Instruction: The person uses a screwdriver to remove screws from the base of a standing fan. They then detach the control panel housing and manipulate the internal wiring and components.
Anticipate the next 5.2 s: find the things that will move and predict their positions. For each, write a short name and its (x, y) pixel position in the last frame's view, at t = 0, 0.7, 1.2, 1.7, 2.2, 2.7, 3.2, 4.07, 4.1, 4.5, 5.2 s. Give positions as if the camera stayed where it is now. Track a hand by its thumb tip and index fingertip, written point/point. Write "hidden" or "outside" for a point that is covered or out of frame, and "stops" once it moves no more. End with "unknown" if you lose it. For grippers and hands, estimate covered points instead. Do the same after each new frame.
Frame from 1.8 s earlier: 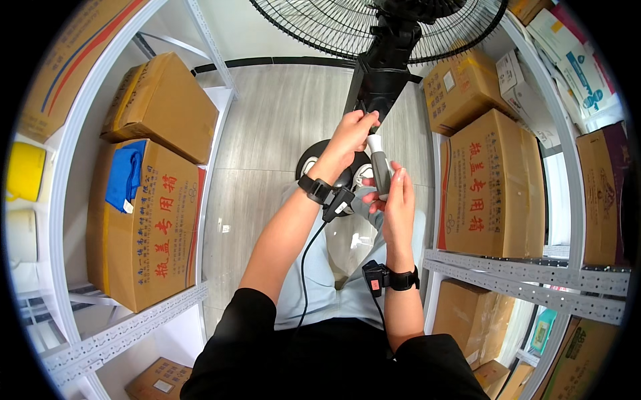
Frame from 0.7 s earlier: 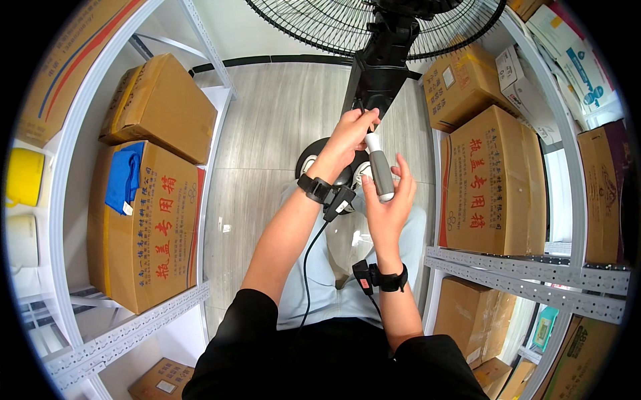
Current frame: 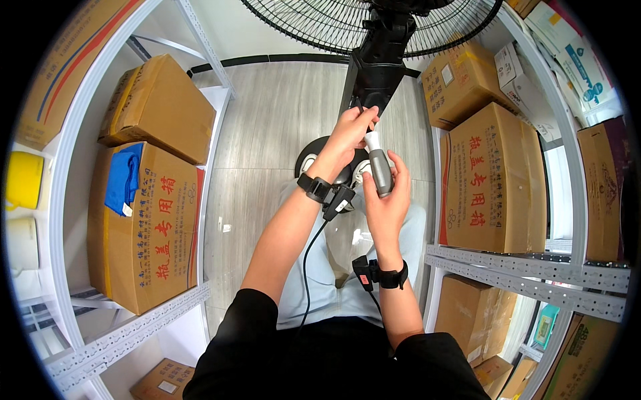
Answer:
gray and white screwdriver: (376, 150) (382, 162) (389, 184) (414, 149) (406, 141) (408, 141) (408, 137) (407, 138) stops
left hand: (375, 109)/(375, 119) (376, 113)/(376, 120) (347, 132)/(357, 144) (339, 144)/(346, 145) (335, 144)/(344, 147) stops
right hand: (375, 168)/(396, 151) (379, 185)/(395, 169) (394, 203)/(405, 188) (415, 170)/(427, 160) (408, 159)/(415, 151) (406, 163)/(421, 147) (408, 162)/(417, 143) (405, 155)/(413, 144) (403, 156)/(416, 142) (420, 159)/(402, 157) (401, 162)/(408, 154)

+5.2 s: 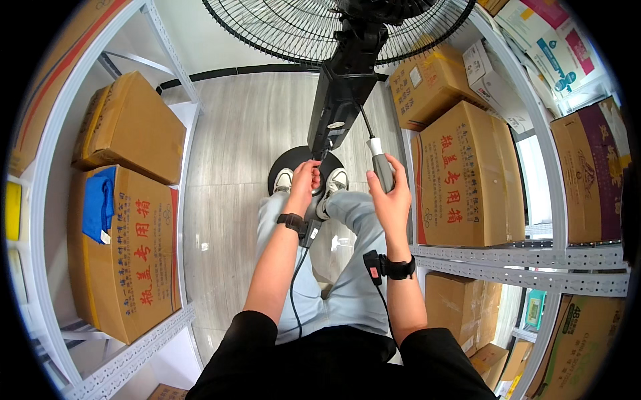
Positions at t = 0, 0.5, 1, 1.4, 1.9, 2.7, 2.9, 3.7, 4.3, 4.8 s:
right hand: (376, 171)/(382, 161) (378, 170)/(378, 161) (392, 164)/(373, 160) (385, 165)/(377, 160) (377, 167)/(381, 154) (391, 160)/(383, 158) (394, 161)/(384, 156) (396, 162)/(380, 157) (395, 160)/(373, 162) (390, 161)/(382, 155)

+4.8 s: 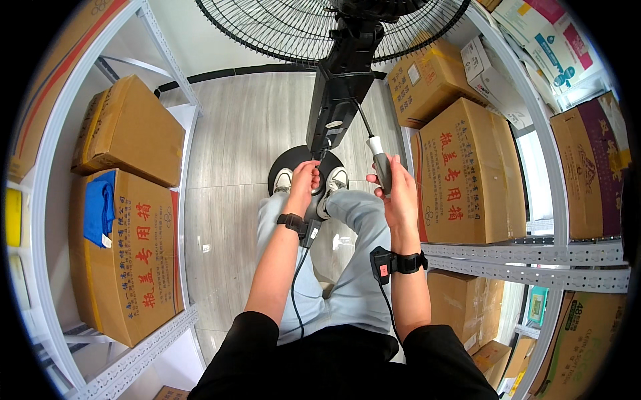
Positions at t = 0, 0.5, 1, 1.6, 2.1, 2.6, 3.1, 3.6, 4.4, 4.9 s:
gray and white screwdriver: (377, 149) (380, 149) (377, 149) (376, 150) (378, 149) (385, 160) (379, 151) stops
right hand: (388, 160)/(380, 154) (387, 161)/(389, 151) (387, 162)/(382, 155) (383, 161)/(379, 154) (379, 161)/(382, 156) (381, 176)/(394, 162) (379, 166)/(387, 155) (378, 166)/(384, 153) (385, 160)/(377, 152) (385, 164)/(375, 161)

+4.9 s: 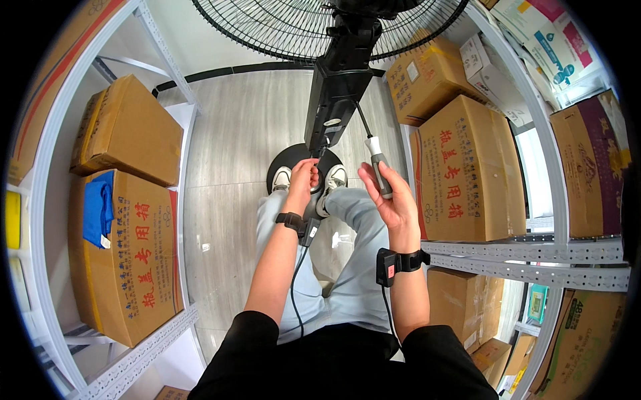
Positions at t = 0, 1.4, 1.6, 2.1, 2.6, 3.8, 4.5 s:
gray and white screwdriver: (375, 150) (376, 151) (376, 150) (381, 160) (352, 195) (342, 174) (332, 172)
right hand: (385, 161)/(375, 158) (390, 161)/(382, 156) (391, 160)/(384, 153) (385, 174)/(390, 162) (358, 204)/(360, 194) (346, 184)/(350, 174) (342, 180)/(339, 174)

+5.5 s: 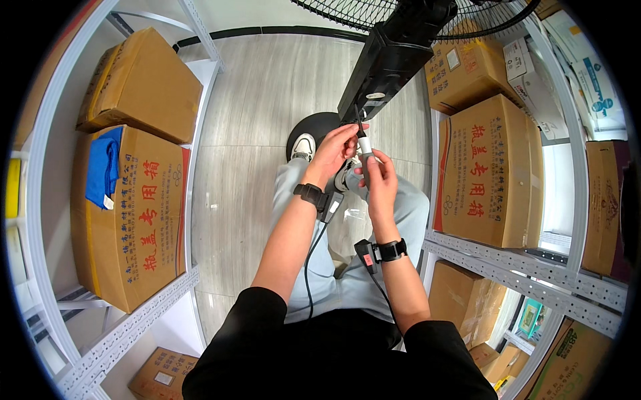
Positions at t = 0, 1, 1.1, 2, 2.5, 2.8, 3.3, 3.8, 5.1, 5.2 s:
right hand: (371, 160)/(370, 151) (372, 160)/(372, 155) (384, 160)/(363, 160) (379, 167)/(363, 169) (381, 167)/(363, 169) (377, 168)/(364, 170) (381, 168)/(364, 171) stops

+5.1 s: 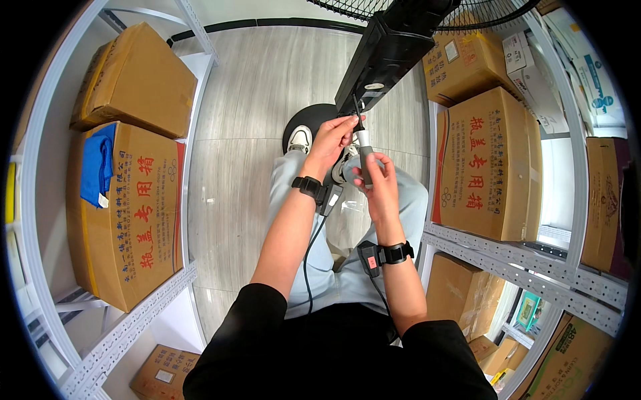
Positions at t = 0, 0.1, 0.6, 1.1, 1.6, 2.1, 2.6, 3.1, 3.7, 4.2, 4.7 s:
gray and white screwdriver: (365, 143) (364, 142) (363, 143) (362, 143) (363, 143) (364, 144) (373, 156) (369, 148) (364, 144) stops
right hand: (386, 155)/(365, 158) (381, 156)/(361, 160) (370, 157)/(361, 158) (378, 153)/(356, 160) (378, 156)/(364, 157) (371, 154)/(366, 157) (372, 169)/(380, 166) (370, 161)/(376, 159) (364, 158)/(373, 156) (371, 158)/(376, 153) (374, 157)/(358, 159)

